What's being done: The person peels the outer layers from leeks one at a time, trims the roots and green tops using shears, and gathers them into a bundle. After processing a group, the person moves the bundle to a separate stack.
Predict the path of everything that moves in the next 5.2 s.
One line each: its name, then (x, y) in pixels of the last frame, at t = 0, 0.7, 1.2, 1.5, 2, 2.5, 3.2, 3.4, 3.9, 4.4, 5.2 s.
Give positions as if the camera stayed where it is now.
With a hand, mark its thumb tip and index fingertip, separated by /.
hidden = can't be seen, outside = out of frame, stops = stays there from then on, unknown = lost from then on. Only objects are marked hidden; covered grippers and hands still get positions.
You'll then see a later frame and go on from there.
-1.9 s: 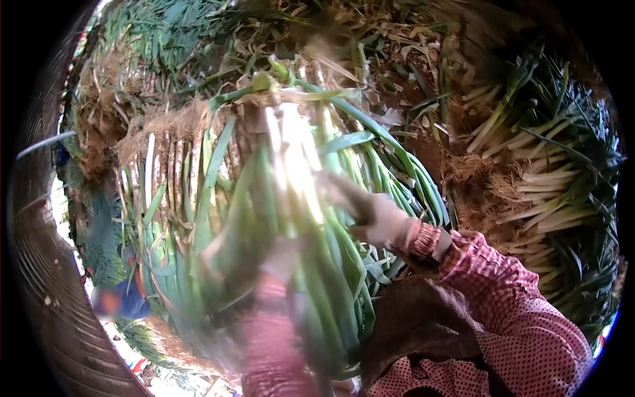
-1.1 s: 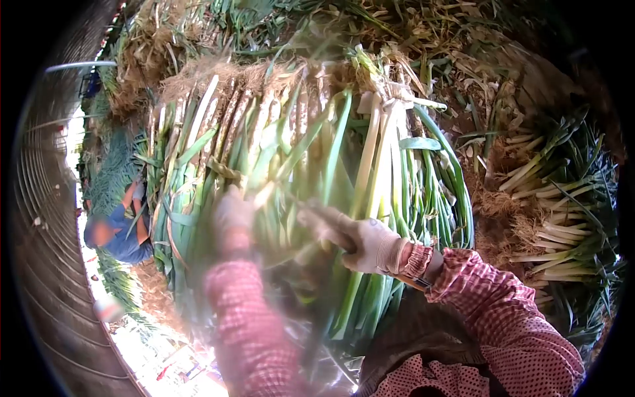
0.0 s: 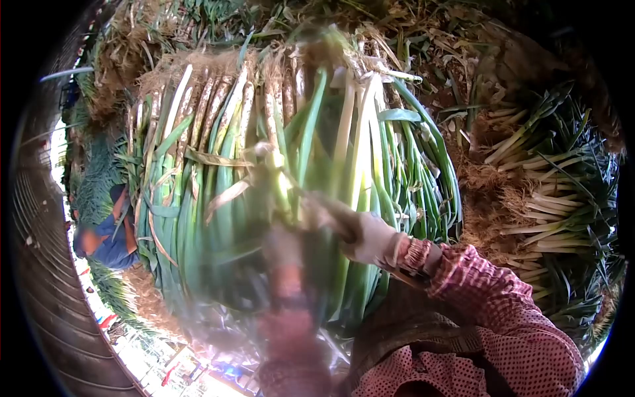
knife with long wooden handle: (337, 224) (349, 260) (329, 208) (339, 235) (315, 186) (320, 218) (347, 249) (323, 201) (319, 230) (307, 185) (318, 183)
leek: (283, 191) (283, 199) (276, 191) (266, 192) (286, 202) (287, 172) stops
leek: hidden hidden hidden hidden hidden (208, 154) (278, 172) (278, 172) (252, 177) (253, 172) (356, 174)
left hand: (299, 222)/(286, 220) (298, 221)/(296, 215) (297, 219)/(300, 213) (293, 227)/(299, 217) (318, 247)/(308, 242) (239, 181)/(219, 178) (292, 199)/(285, 198) (293, 202)/(287, 197) (261, 197)/(272, 194) (258, 198)/(273, 195) (293, 187)/(286, 180)
right hand: (347, 243)/(324, 191) (370, 282)/(343, 234) (340, 231)/(320, 180) (354, 252)/(328, 201) (325, 206)/(298, 160) (332, 241)/(311, 187) (361, 267)/(338, 214) (334, 226)/(318, 175) (334, 252)/(309, 197) (312, 204)/(295, 156) (320, 200)/(306, 159)

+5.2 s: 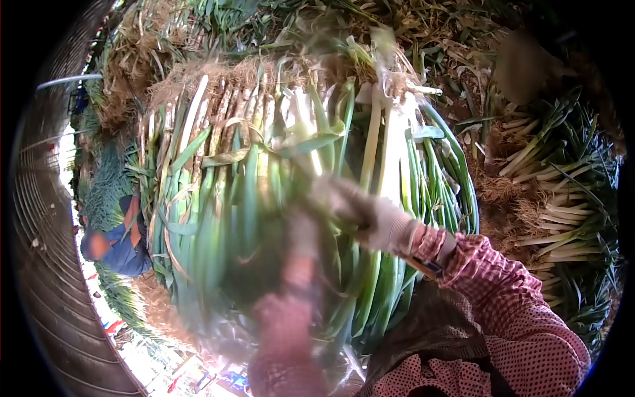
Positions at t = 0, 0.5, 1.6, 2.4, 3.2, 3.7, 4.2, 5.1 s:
knife with long wooden handle: (349, 206) (337, 215) (375, 263) (378, 231) (362, 187) (381, 224) (372, 174) (366, 175)
leek: (263, 184) (269, 171) (318, 194) (312, 195) (320, 195) (324, 184) (334, 198) (320, 186)
left hand: (319, 207)/(313, 200) (279, 178)/(258, 180) (320, 218)/(296, 205) (301, 210)/(306, 205) (324, 221)/(307, 213) (325, 198)/(312, 186) (335, 219)/(323, 206) (323, 206)/(312, 199)
right hand: (353, 224)/(336, 181) (341, 231)/(325, 190) (392, 290)/(377, 233) (390, 262)/(370, 210) (348, 194)/(344, 172) (388, 250)/(379, 189) (367, 184)/(366, 139) (353, 175)/(358, 137)

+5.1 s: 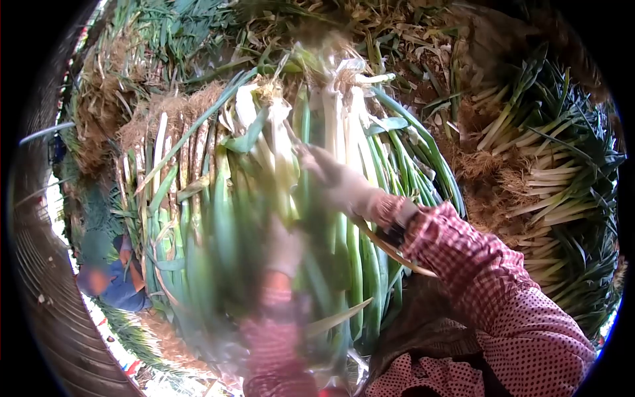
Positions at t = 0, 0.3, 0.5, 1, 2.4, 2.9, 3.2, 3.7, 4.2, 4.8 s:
knife with long wooden handle: (327, 184) (343, 187) (317, 226) (309, 237) (338, 253) (323, 209) (322, 212) (329, 281) (344, 254) (337, 239)
leek: hidden (222, 183) (226, 187) (247, 217) (277, 249) (275, 254) (298, 200) stops
leek: hidden hidden hidden hidden hidden hidden (244, 206) (234, 240) (275, 193) (270, 190)
left hand: (294, 221)/(282, 216) (259, 204)/(239, 197) (235, 200)/(226, 200) (228, 237)/(231, 236) (277, 274)/(280, 268) (275, 276)/(281, 271) (261, 213)/(253, 206) (253, 269)/(250, 253) (261, 204)/(260, 205) (261, 198)/(259, 203)
right hand: (314, 187)/(313, 147) (345, 216)/(328, 163) (332, 241)/(307, 195) (321, 259)/(295, 216) (347, 273)/(326, 222) (324, 230)/(311, 185) (321, 225)/(299, 182) (357, 298)/(321, 252) (352, 282)/(338, 229) (335, 263)/(315, 225)

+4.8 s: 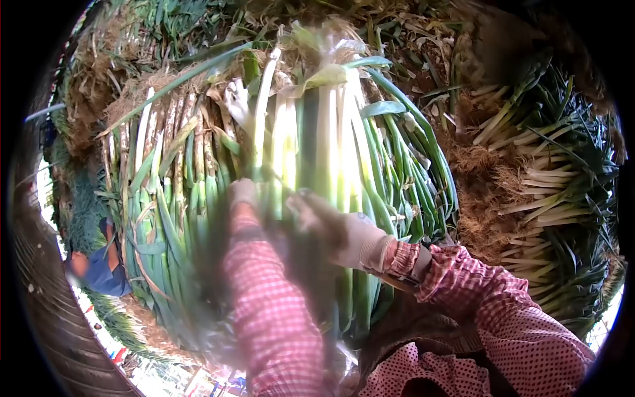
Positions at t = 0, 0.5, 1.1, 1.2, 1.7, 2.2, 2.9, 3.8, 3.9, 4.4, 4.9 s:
knife with long wooden handle: (325, 225) (314, 216) (319, 179) (315, 170) (305, 177) (298, 137) (309, 211) (344, 240) (343, 230) (361, 244) (346, 242)
leek: (256, 171) (256, 162) (253, 145) (252, 139) (227, 154) (249, 150) (340, 246) (356, 229) stops
leek: hidden hidden hidden hidden hidden hidden (198, 182) (193, 178) (133, 150) (280, 169) (273, 171)
left hand: (246, 179)/(245, 185) (250, 171)/(245, 167) (244, 150)/(240, 154) (248, 147)/(244, 153) (194, 102)/(207, 106) (258, 164)/(243, 160) (332, 268)/(331, 259) (205, 200)/(200, 195) (136, 154)/(147, 156) (271, 176)/(268, 177) (256, 171)/(261, 179)
right hand: (322, 250)/(302, 208) (321, 241)/(304, 190) (315, 191)/(308, 168) (314, 180)/(305, 159) (308, 184)/(290, 160) (296, 148)/(284, 115) (329, 224)/(291, 181) (363, 263)/(329, 204) (364, 255)/(325, 191) (386, 268)/(353, 213) (363, 271)/(340, 213)

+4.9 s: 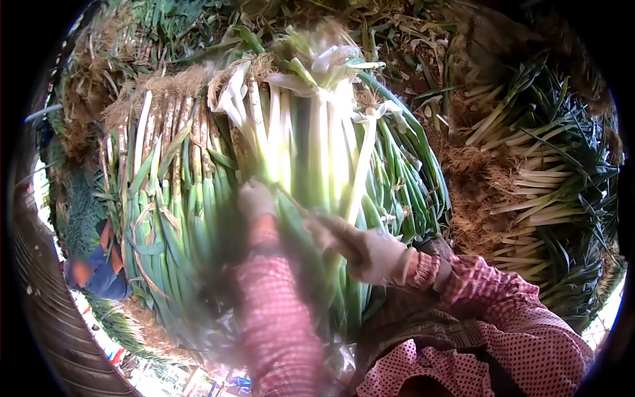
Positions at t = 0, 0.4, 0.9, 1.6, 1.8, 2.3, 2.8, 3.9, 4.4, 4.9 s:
knife with long wooden handle: (337, 242) (333, 237) (309, 152) (317, 192) (311, 177) (321, 175) (286, 192) (338, 211) (351, 253) (321, 207)
leek: (268, 174) (269, 168) (271, 166) (256, 157) (257, 170) (256, 176) (263, 172) hidden hidden hidden
leek: hidden hidden hidden hidden hidden hidden (239, 168) (52, 130) (257, 198) (248, 186)
left hand: (251, 174)/(256, 181) (251, 171)/(255, 182) (250, 171)/(254, 181) (268, 170)/(249, 163) (268, 201)/(260, 191) (271, 201)/(256, 190) (245, 177)/(243, 177) (151, 118)/(143, 113) (266, 228)/(257, 220) (241, 195)/(239, 199)
right hand: (354, 269)/(331, 214) (342, 259)/(325, 206) (302, 165)/(293, 130) (321, 202)/(302, 155) (318, 191)/(305, 140) (325, 196)/(303, 143) (302, 210)/(266, 177) (344, 237)/(321, 178) (374, 273)/(335, 223) (334, 226)/(311, 172)

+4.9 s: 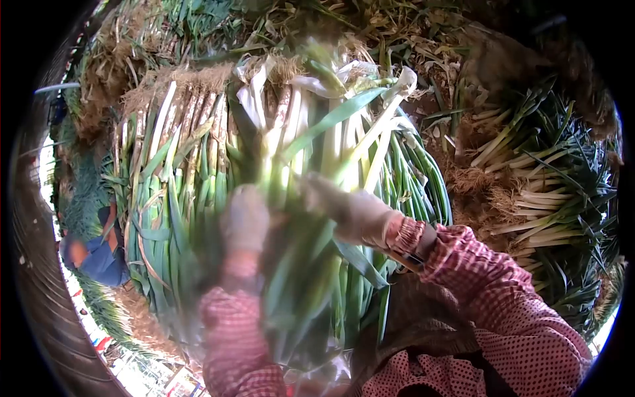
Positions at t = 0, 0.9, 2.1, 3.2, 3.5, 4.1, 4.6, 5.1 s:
knife with long wooden handle: (332, 206) (338, 240) (320, 175) (301, 219) (318, 257) (337, 246) (331, 245) (304, 198)
leek: (265, 179) (263, 184) (249, 196) (247, 188) stops
leek: hidden hidden (219, 172) (225, 193) (254, 214) (251, 207) (261, 202) (259, 214)
left hand: (256, 189)/(253, 193) (266, 211)/(251, 208) (262, 230)/(260, 230) (222, 206)/(228, 208) (254, 228)/(258, 228) (259, 219)/(268, 220) (282, 222)/(284, 221) (275, 232)/(285, 234)
right hand: (343, 224)/(325, 173) (361, 265)/(335, 208) (317, 183)/(303, 146) (322, 241)/(282, 204) (337, 264)/(301, 230) (362, 270)/(322, 216) (350, 262)/(304, 216) (310, 209)/(285, 182)

